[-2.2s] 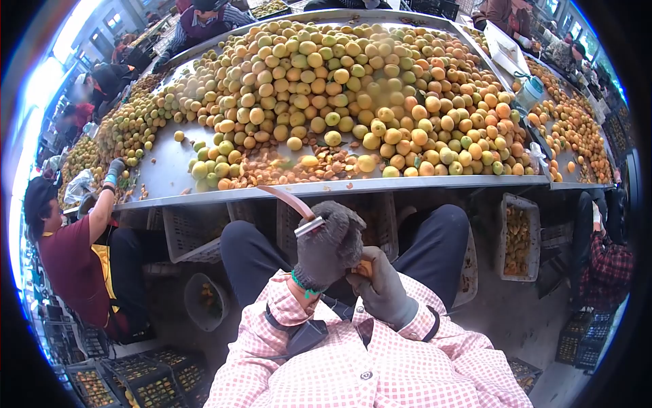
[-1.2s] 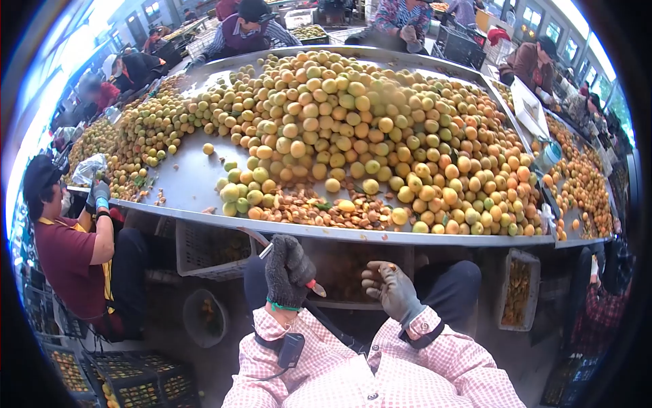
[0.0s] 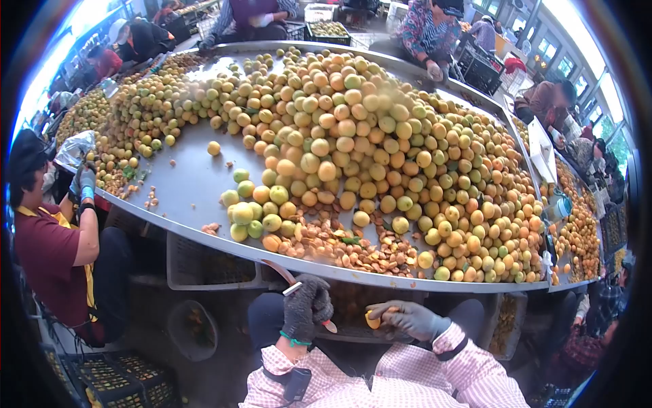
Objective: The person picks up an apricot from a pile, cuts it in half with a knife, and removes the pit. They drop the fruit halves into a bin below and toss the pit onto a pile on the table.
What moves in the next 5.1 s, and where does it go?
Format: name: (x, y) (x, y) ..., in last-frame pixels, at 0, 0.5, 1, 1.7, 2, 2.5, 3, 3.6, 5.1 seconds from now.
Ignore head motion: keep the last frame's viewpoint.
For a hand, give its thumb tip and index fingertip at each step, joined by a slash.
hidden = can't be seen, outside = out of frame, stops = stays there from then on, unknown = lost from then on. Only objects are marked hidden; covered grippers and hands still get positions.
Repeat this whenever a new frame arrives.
red-handled curved knife: (293, 285) (310, 292) (312, 283) (400, 325) (400, 355) (430, 363) (427, 369) (420, 370) (430, 374)
yellow-orange apricot: (347, 200) (347, 200) (371, 248) (409, 331) (436, 349) (448, 355) (446, 364) (440, 372) (470, 367)
left hand: (312, 280)/(322, 288) (329, 289)/(339, 296) (333, 283)/(340, 289) (398, 334)/(395, 319) (415, 372)/(409, 359) (431, 379)/(432, 364) (420, 381)/(428, 367) (413, 385)/(422, 371) (426, 383)/(437, 365)
right hand: (385, 314)/(374, 314) (371, 263)/(368, 236) (344, 210)/(346, 201) (399, 345)/(399, 316) (431, 361)/(435, 337) (439, 363)/(445, 354) (436, 383)/(446, 359) (432, 389)/(437, 368) (460, 386)/(480, 363)

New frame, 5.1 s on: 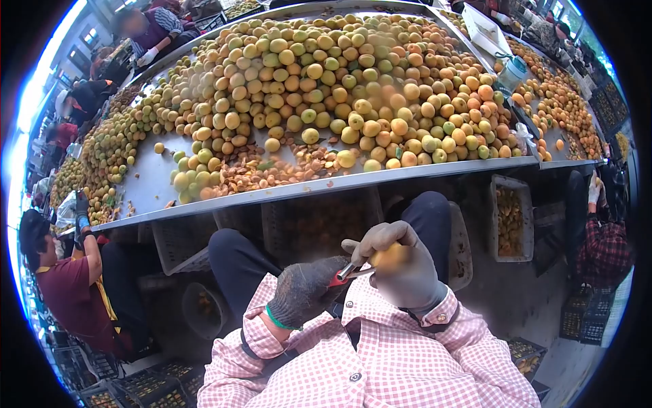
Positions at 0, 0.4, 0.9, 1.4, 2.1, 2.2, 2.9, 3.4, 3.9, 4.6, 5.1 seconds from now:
red-handled curved knife: (347, 273) (350, 266) (355, 249) (324, 247) (346, 257) (348, 259) (357, 245) (349, 245) (313, 242) (354, 257) (321, 220)
yellow-orange apricot: (388, 257) (380, 252) (384, 234) (391, 218) (387, 242) (386, 245) (387, 235) (384, 219) (390, 215) (360, 261) (349, 242)
left hand: (348, 286)/(351, 261) (343, 276)/(348, 255) (353, 257)/(350, 244) (335, 261)/(331, 249) (350, 267)/(348, 254) (347, 270)/(346, 255) (353, 252)/(353, 243) (347, 256)/(348, 244) (328, 259)/(328, 245) (374, 282)/(363, 235) (335, 223)/(355, 220)
right hand: (368, 282)/(380, 244) (368, 275)/(374, 238) (386, 237)/(365, 216) (398, 221)/(389, 194) (369, 257)/(376, 224) (370, 261)/(377, 227) (374, 246)/(384, 217) (402, 217)/(378, 202) (409, 202)/(388, 201) (369, 239)/(360, 247) (365, 227)/(355, 237)

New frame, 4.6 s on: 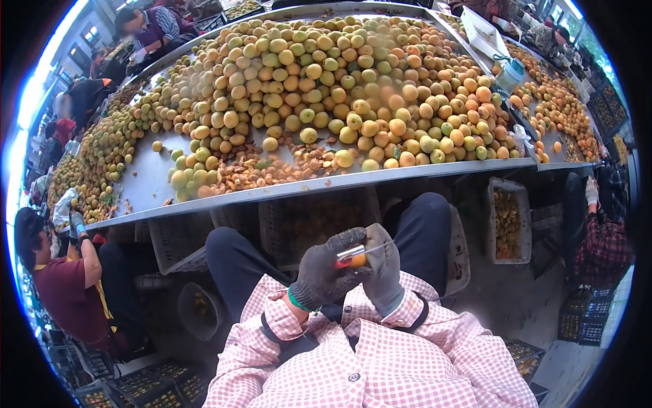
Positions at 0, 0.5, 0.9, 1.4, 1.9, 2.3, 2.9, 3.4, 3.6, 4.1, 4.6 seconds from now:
red-handled curved knife: (351, 255) (318, 217) (293, 211) (319, 222) (292, 222) (287, 213) (283, 218) (282, 231) (286, 229) (310, 222) (284, 207)
yellow-orange apricot: (358, 259) (346, 240) (358, 227) (340, 237) (343, 282) (352, 268) (350, 274) (348, 276) (349, 273) (347, 273) (344, 262)
left hand: (372, 280)/(361, 233) (333, 220)/(353, 218) (300, 211)/(329, 209) (328, 235)/(334, 239) (321, 240)/(334, 247) (313, 212)/(324, 196) (305, 212)/(323, 209) (308, 231)/(315, 234) (309, 229)/(316, 233) (362, 238)/(351, 230) (299, 199)/(317, 212)
right hand: (367, 236)/(358, 245) (363, 223)/(353, 234) (365, 206)/(346, 209) (332, 249)/(338, 225) (342, 258)/(324, 270) (336, 265)/(332, 261) (346, 253)/(333, 263) (351, 256)/(340, 268) (353, 250)/(341, 259) (358, 242)/(344, 249) (346, 249)/(340, 248)

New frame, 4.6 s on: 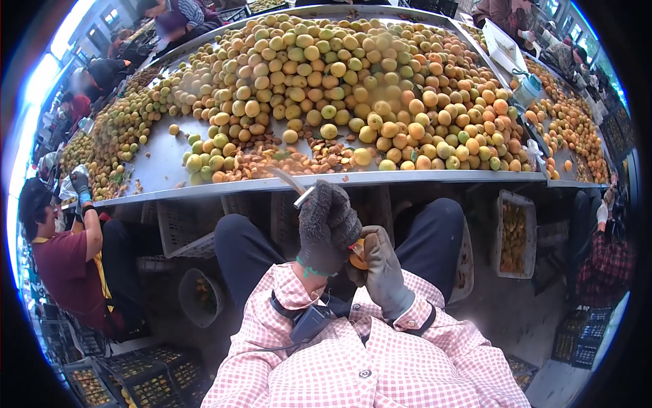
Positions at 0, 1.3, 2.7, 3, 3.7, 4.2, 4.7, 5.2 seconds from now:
red-handled curved knife: (306, 195) (229, 192) (337, 219) (344, 234) (348, 248) (357, 237) (353, 247) (356, 255)
yellow apricot: hidden hidden (357, 209) (367, 234) (364, 247) (374, 236) (405, 225) (399, 234)
left hand: (322, 189)/(338, 203) (238, 186)/(247, 198) (350, 240)/(345, 225) (347, 246)/(343, 228) (357, 261)/(352, 243) (364, 269)/(353, 235) (359, 260)/(362, 232) (353, 268)/(363, 242)
right hand: (362, 243)/(356, 241) (319, 210)/(323, 206) (341, 220)/(346, 205) (345, 248)/(351, 226) (345, 264)/(355, 236) (357, 256)/(358, 232) (384, 252)/(395, 209) (380, 265)/(394, 221)

